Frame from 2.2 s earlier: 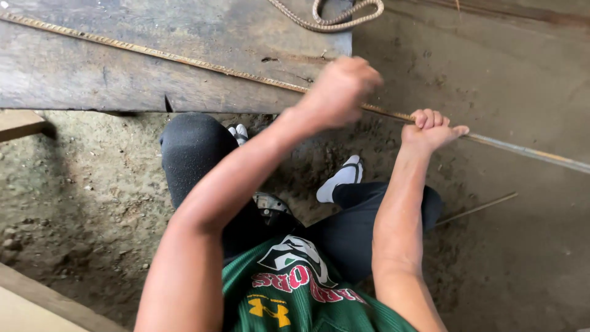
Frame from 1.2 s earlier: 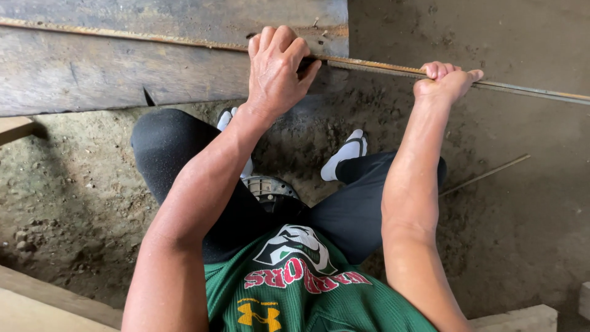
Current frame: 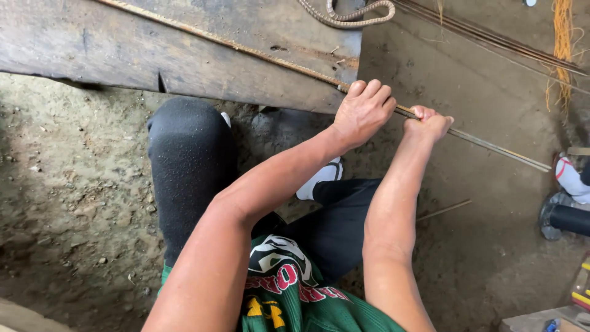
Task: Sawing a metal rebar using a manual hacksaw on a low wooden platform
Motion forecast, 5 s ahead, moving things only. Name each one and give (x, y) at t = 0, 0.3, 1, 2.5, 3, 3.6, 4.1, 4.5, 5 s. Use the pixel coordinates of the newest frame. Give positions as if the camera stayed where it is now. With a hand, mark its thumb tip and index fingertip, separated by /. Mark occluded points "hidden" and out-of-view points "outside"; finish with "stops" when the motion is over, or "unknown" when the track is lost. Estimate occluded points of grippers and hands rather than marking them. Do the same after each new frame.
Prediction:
long rusty rebar: (327, 79) (325, 80) (334, 85) (343, 86) (345, 87) (358, 92) (342, 82) (324, 70) (301, 50)
short rebar piece: (447, 130) (450, 132) (447, 131) (451, 126) (452, 126) (407, 141) (367, 146) (362, 157) (221, 100)
left hand: (390, 101)/(384, 109) (390, 107)/(384, 114) (333, 84)/(327, 80) (337, 85)/(327, 81) (336, 86)/(327, 79) (337, 89)/(327, 82) (332, 82)/(323, 76) (339, 80)/(334, 62) (333, 67)/(331, 55)
right hand: (451, 118)/(435, 120) (451, 120)/(435, 122) (453, 120)/(432, 124) (460, 122)/(435, 125) (462, 124)/(435, 125) (437, 139)/(416, 126) (376, 137)/(368, 142) (355, 136)/(342, 139) (218, 85)/(206, 95)

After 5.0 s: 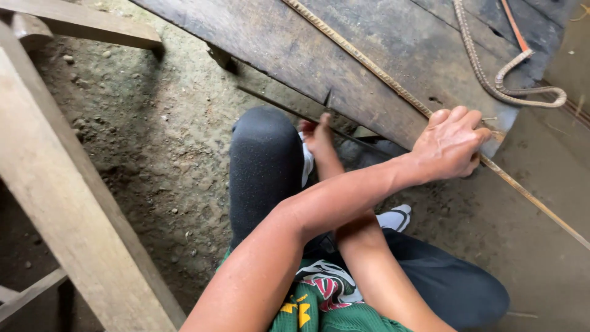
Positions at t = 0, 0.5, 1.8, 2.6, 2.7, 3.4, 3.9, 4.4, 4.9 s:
long rusty rebar: (442, 126) (419, 138) (473, 175) (471, 174) (472, 173) (469, 173) (463, 167) (469, 170) (462, 166)
short rebar piece: (323, 126) (381, 173) stops
hacksaw with bent rebar frame: (475, 55) (475, 55) (531, 219) (446, 231) (446, 232) (474, 170) (424, 193) (405, 186) (431, 174)
left hand: (470, 153)/(473, 143) (471, 181)/(470, 167) (458, 176)/(456, 166) (459, 174)/(457, 166) (458, 174)/(457, 166) (458, 174)/(457, 167) (461, 177)/(462, 171) (465, 177)/(461, 171) (460, 173)/(457, 167)
right hand: (328, 113)/(313, 118) (376, 234)/(373, 238) (455, 274)/(449, 269) (402, 320)/(382, 317) (402, 324)/(382, 322) (417, 258)/(399, 270) (393, 282)/(385, 289) (375, 282)/(375, 287) (402, 272)/(390, 283)

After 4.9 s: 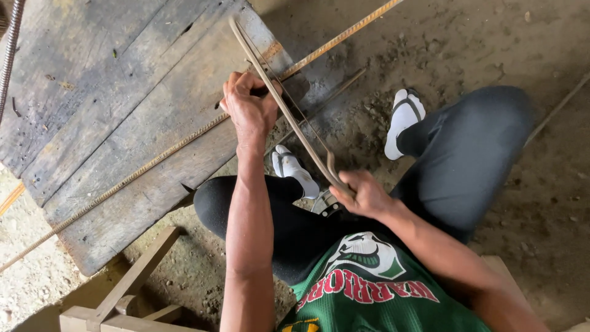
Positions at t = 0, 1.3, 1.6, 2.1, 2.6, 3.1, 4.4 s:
long rusty rebar: (267, 86) (265, 87) (265, 88) (265, 88) (270, 85) (271, 82) (255, 87)
hacksaw with bent rebar frame: (281, 104) (301, 111) (302, 123) (300, 106) (300, 83) (280, 55) outside
left hand: (276, 87)/(266, 91) (276, 87)/(265, 91) (275, 87)/(268, 91) (276, 88)/(266, 91) (271, 88)/(267, 93) (264, 84)/(266, 93) (234, 108)/(227, 106)
right hand: (332, 188)/(349, 198) (340, 193)/(343, 200) (338, 200)/(351, 207) (337, 183)/(344, 192) (330, 163)/(331, 175) (311, 136)/(308, 135) (385, 100)/(378, 134)

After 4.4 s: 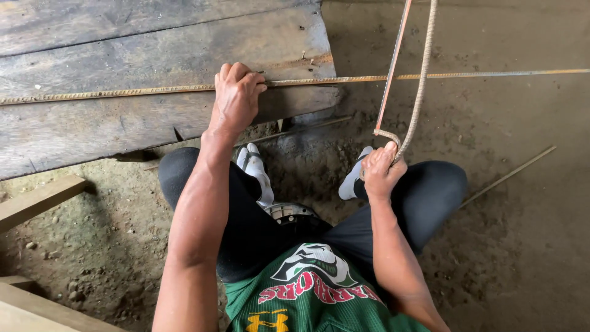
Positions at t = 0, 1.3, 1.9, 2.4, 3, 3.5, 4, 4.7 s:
long rusty rebar: (295, 82) (308, 55) (309, 62) (307, 63) (304, 63) (304, 64) (303, 62) (312, 59)
hacksaw with bent rebar frame: (425, 65) (451, 39) (419, 52) (359, 67) (322, 81) (385, 71) (359, 70) (320, 86)
left hand: (266, 88)/(261, 84) (281, 63)/(276, 60) (278, 71)/(274, 67) (273, 71)/(274, 69) (278, 72)/(273, 66) (278, 71)/(273, 66) (276, 69)/(274, 69) (326, 57)/(314, 66)
right hand: (394, 144)/(376, 167) (416, 107)/(399, 130) (393, 130)/(379, 154) (369, 161)/(359, 178) (335, 164)/(342, 178) (381, 163)/(365, 181) (371, 163)/(359, 181) (335, 174)/(341, 183)

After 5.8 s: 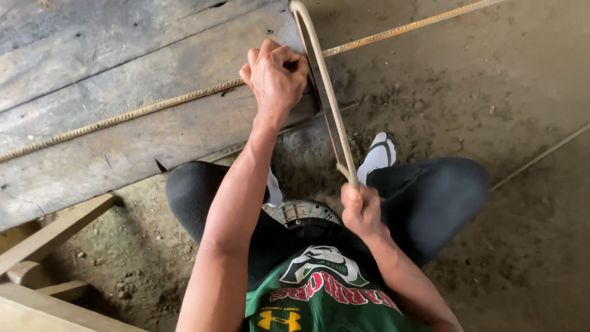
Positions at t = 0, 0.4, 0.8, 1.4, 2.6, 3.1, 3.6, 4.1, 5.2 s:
hacksaw with bent rebar frame: (330, 92) (328, 89) (330, 55) (343, 62) (312, 87) (314, 101) (321, 103) (332, 101) (336, 41)
left hand: (300, 62)/(301, 65) (302, 60)/(301, 67) (278, 82)/(272, 49) (298, 76)/(283, 55) (305, 63)/(300, 66) (296, 66)/(293, 66) (301, 69)/(297, 67) (295, 66)/(292, 63) (275, 68)/(269, 68)
right hand: (347, 192)/(352, 209) (347, 187)/(355, 206) (351, 154)/(351, 174) (358, 169)/(360, 183) (336, 185)/(345, 197) (339, 187)/(345, 205) (346, 190)/(352, 208) (354, 197)/(355, 211) (354, 139)/(362, 155)

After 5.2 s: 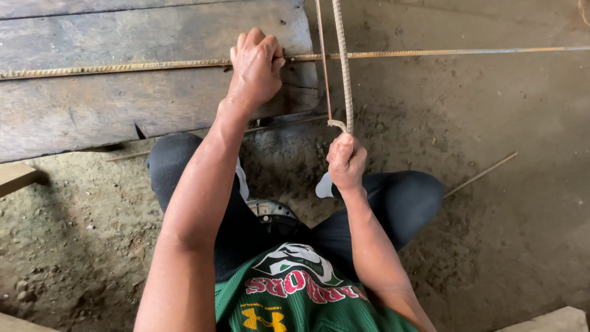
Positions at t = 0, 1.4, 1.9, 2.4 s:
hacksaw with bent rebar frame: (343, 51) (327, 105) (342, 93) (340, 42)
right hand: (344, 142)/(348, 158) (338, 189)/(330, 194) (348, 187)/(346, 195) (343, 142)/(342, 144)

